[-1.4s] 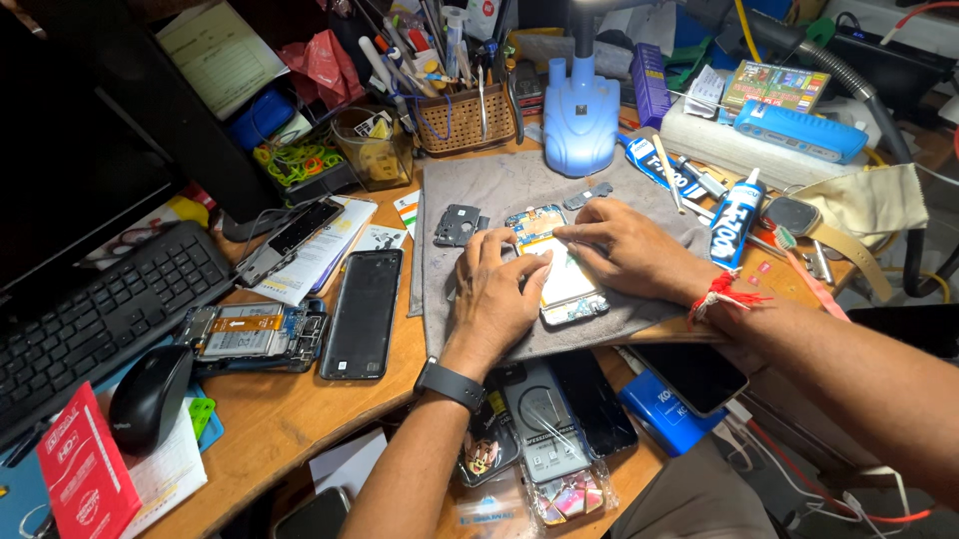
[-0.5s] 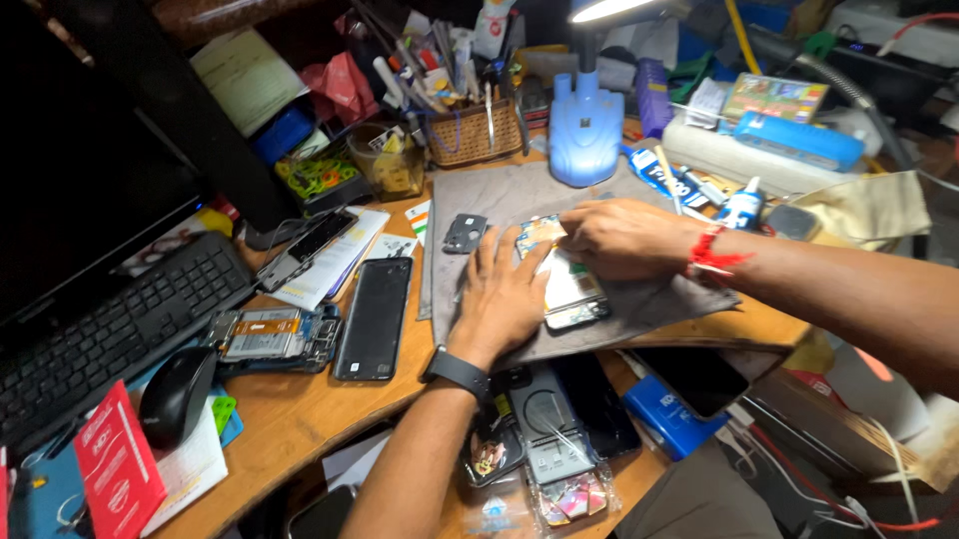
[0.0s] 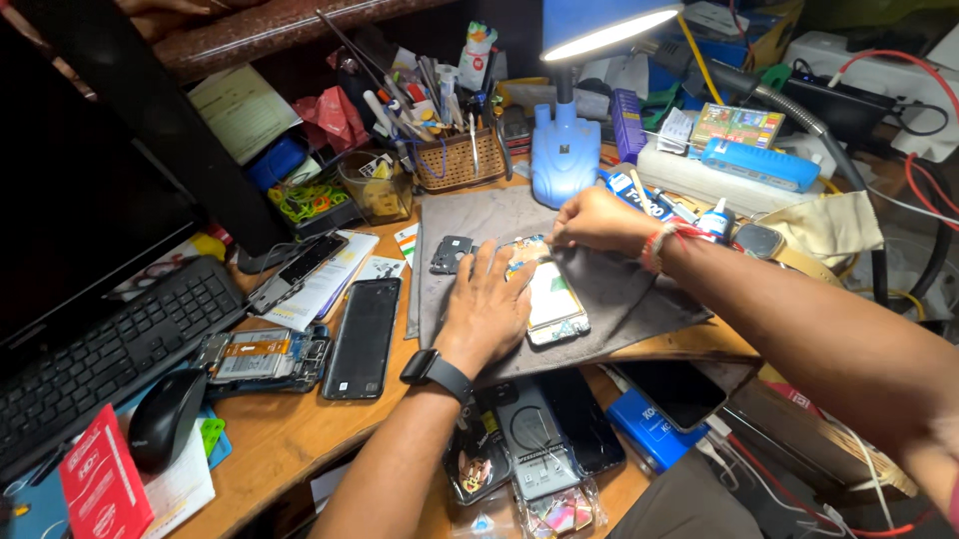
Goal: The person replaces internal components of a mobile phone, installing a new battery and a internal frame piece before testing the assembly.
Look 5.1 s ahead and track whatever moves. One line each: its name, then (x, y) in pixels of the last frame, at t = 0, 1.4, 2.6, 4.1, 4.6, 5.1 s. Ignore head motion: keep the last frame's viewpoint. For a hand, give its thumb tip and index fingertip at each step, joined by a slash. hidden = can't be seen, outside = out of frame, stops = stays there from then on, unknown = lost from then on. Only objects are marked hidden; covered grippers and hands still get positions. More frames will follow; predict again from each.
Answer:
opened smartphone with white battery: (547, 292) (544, 286) (542, 283) (605, 399) (590, 378) (526, 337)
small narrow speaker module: (553, 240) (569, 227) stops
small translucent strip: hidden hidden (443, 331) (448, 307) stops
left hand: (528, 296)/(531, 262) (532, 295)/(518, 250) (462, 327)/(444, 320) (564, 324)/(566, 306) (527, 311)/(534, 295) (438, 309)/(442, 295)
right hand: (550, 240)/(557, 243) (597, 356)/(577, 326) (535, 294)/(577, 224) (660, 331)/(607, 331) (604, 287)/(575, 290) (613, 363)/(600, 340)

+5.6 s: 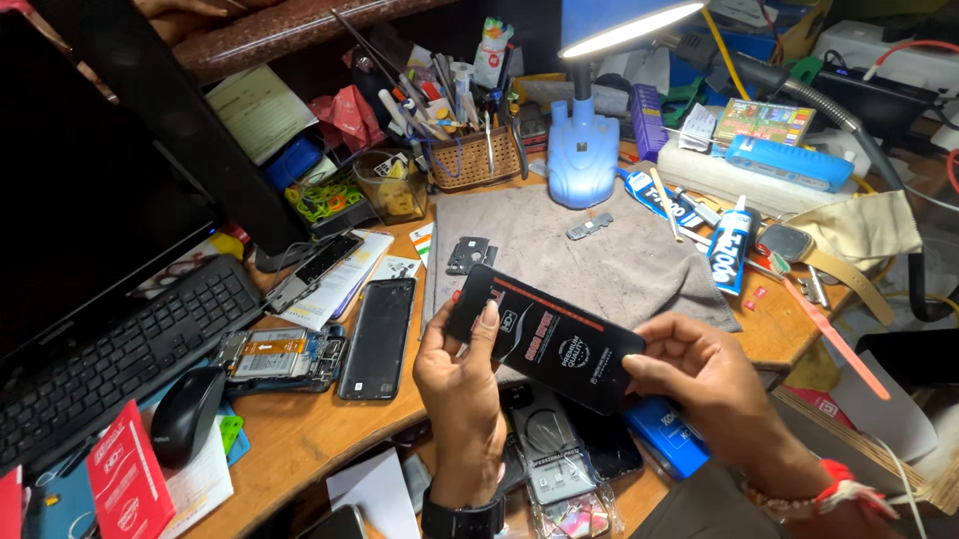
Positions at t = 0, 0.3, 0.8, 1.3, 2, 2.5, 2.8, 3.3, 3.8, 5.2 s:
opened smartphone with white battery: (545, 338) (581, 291) (559, 300) (562, 298) (562, 298) (569, 310) (568, 307) stops
small narrow speaker module: (589, 226) (589, 226) (589, 226) (589, 226) (568, 219) (625, 298) (625, 300) (624, 299) (627, 304) (627, 295)
left hand: (492, 312)/(470, 291) (542, 269)/(518, 238) (492, 320)/(465, 286) (487, 335)/(469, 305) (659, 355)/(644, 329) (638, 336)/(602, 276) (640, 335)/(604, 287) (635, 324)/(597, 299) (640, 326)/(612, 290) (637, 322)/(627, 296)
right hand: (631, 361)/(624, 337) (595, 296)/(586, 265) (560, 320)/(547, 300) (719, 365)/(726, 335) (585, 210)/(595, 204) (625, 267)/(622, 263) (622, 273)/(619, 268) (620, 293)/(615, 273) (634, 295)/(614, 276) (634, 278)/(619, 267)

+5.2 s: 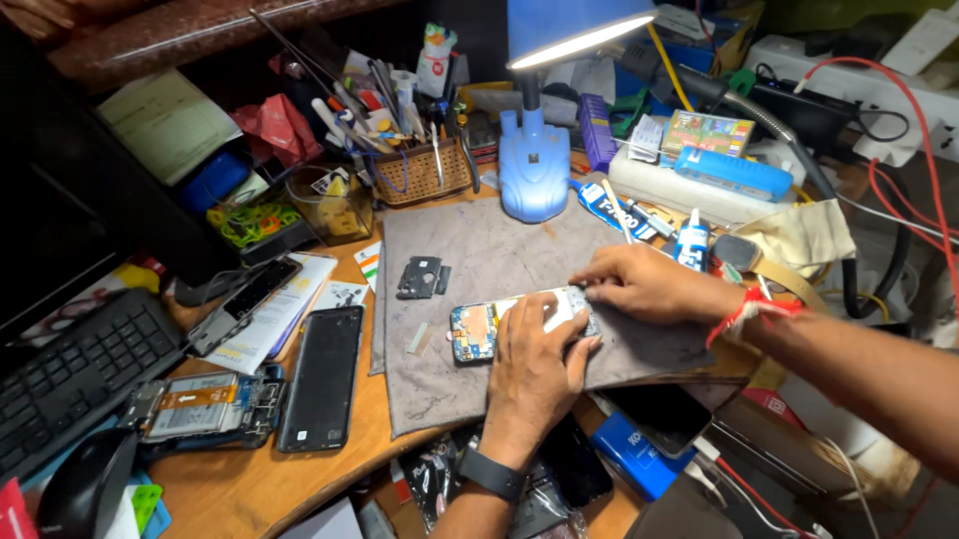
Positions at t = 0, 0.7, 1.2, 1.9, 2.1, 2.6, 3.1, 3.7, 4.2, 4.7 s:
black motherboard cover plate: (423, 277) (423, 277) (423, 277) (423, 277) (423, 277) (423, 277) (409, 278) (448, 224) (488, 283) (472, 329)
left hand: (596, 343)/(584, 315) (596, 344)/(560, 297) (595, 346)/(561, 297) (586, 358)/(569, 299) (586, 366)/(567, 300) (577, 359)/(555, 299) (381, 355)/(378, 324) (385, 361)/(377, 326) (384, 357)/(383, 327) (438, 344)/(429, 323)
right hand: (589, 292)/(573, 281) (600, 291)/(582, 286) (598, 316)/(579, 296) (633, 333)/(585, 320) (632, 354)/(582, 334) (608, 347)/(579, 341) (424, 295)/(414, 253) (441, 226)/(432, 208) (507, 301)/(485, 251) (490, 355)/(464, 307)

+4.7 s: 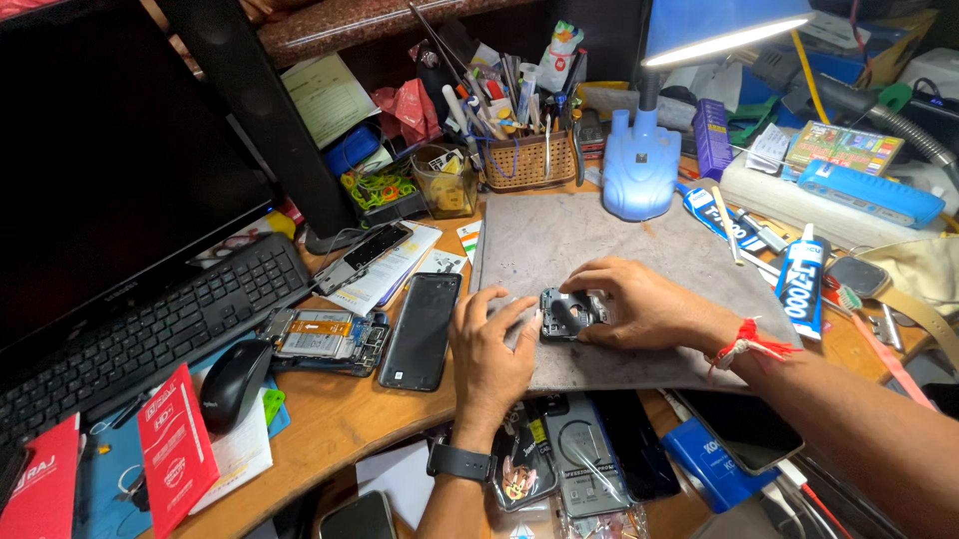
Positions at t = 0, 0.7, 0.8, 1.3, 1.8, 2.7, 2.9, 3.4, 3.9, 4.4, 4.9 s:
black phone back cover: (418, 331) (418, 331) (418, 331) (418, 331) (418, 331) (406, 302) (401, 300) (396, 303) (403, 304) (422, 329) (422, 329)
small flat white battery holding screws: (441, 264) (441, 264) (441, 264) (441, 264) (441, 264) (441, 264) (441, 264) (448, 246) (529, 210) stops
left hand: (538, 321)/(532, 300) (549, 330)/(545, 308) (549, 331)/(545, 309) (549, 328)/(543, 310) (552, 332)/(546, 306) (408, 335)/(402, 348) (387, 333)/(380, 341) (382, 336)/(373, 342) (402, 336)/(394, 341) (499, 332)/(489, 311) (586, 324)/(581, 297)
right hand: (584, 340)/(565, 292) (585, 342)/(566, 291) (584, 343)/(569, 300) (583, 339)/(568, 319) (583, 360)/(568, 332) (516, 272)/(512, 261) (461, 287)/(459, 257) (435, 267)/(459, 223) (510, 217)/(546, 201) (722, 238)/(715, 224) (754, 335)/(748, 316)

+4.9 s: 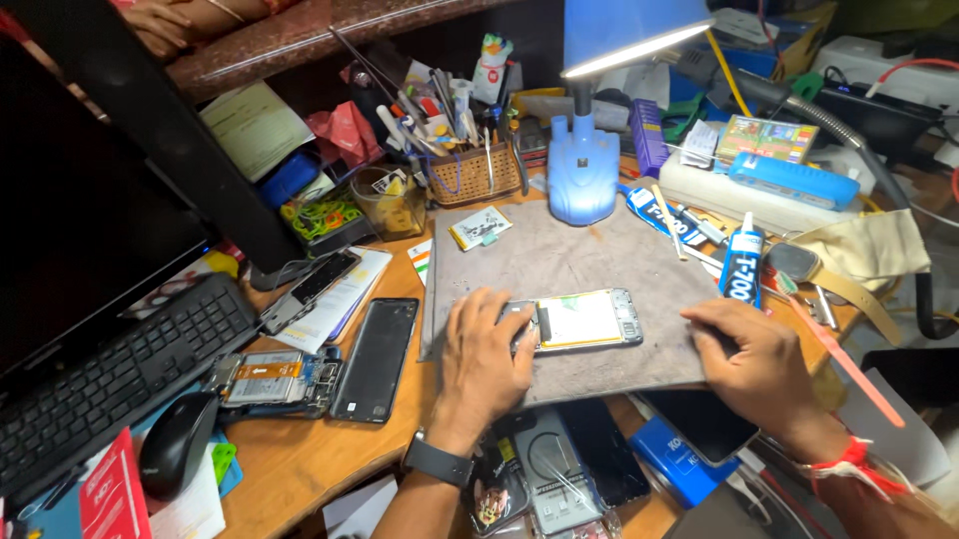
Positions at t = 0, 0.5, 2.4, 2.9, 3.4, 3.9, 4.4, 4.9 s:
opened smartphone with white battery: (572, 322) (567, 323) (578, 301) stops
red screen protector packet: (111, 491) (111, 491) (23, 486) (31, 520) (36, 516) hidden hidden hidden
white paper slip: (187, 502) (187, 502) (111, 463) (154, 473) (159, 471) (149, 452) (138, 462) (128, 456)
green and white packet: (223, 458) (223, 458) (223, 458) (223, 458) (223, 458) (173, 453) (159, 459) (142, 469)
left hand: (536, 336)/(529, 309) (534, 343)/(528, 317) outside/(11, 529) outside/(118, 529) outside/(135, 518) (90, 513)/(88, 502) (77, 504)/(74, 488) (73, 508)/(55, 494)
right hand: (699, 329)/(691, 311) (620, 367)/(624, 309) unknown

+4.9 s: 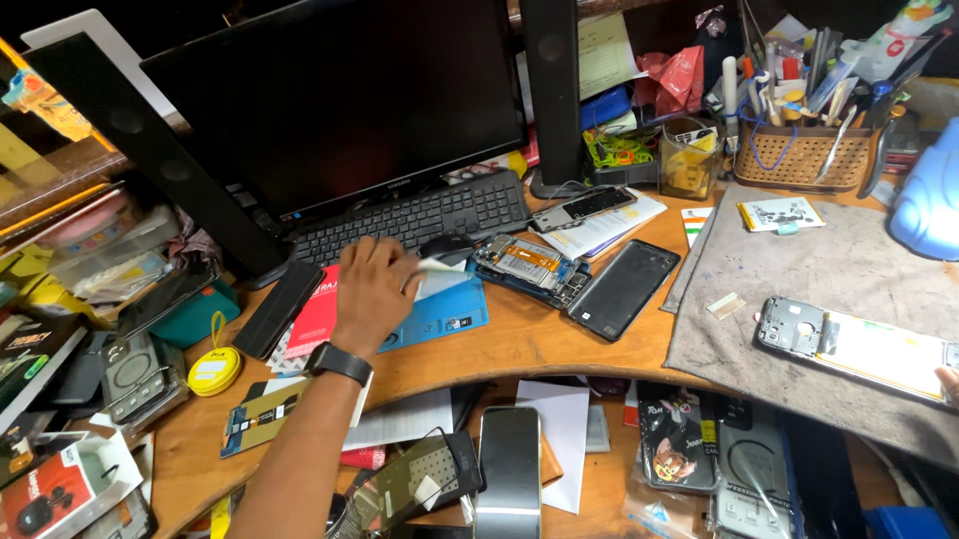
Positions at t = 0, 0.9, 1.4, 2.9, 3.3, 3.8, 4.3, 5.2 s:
green and white packet: (442, 279) (454, 300) (454, 300) (454, 300) (453, 301) (444, 300) (432, 289) (430, 296)
left hand: (418, 277)/(414, 263) (415, 332)/(427, 320) (420, 328)/(433, 320) (429, 322)/(428, 321) (413, 317)/(417, 315) (415, 315)/(414, 312) (417, 316)/(413, 317) (412, 313)/(408, 307)
right hand: (911, 376)/(904, 394) (916, 370)/(901, 396) (925, 371)/(908, 397) (838, 341)/(857, 300) (477, 323)/(471, 297) (469, 326)/(450, 326) (445, 318)/(441, 314) (448, 331)/(443, 326)

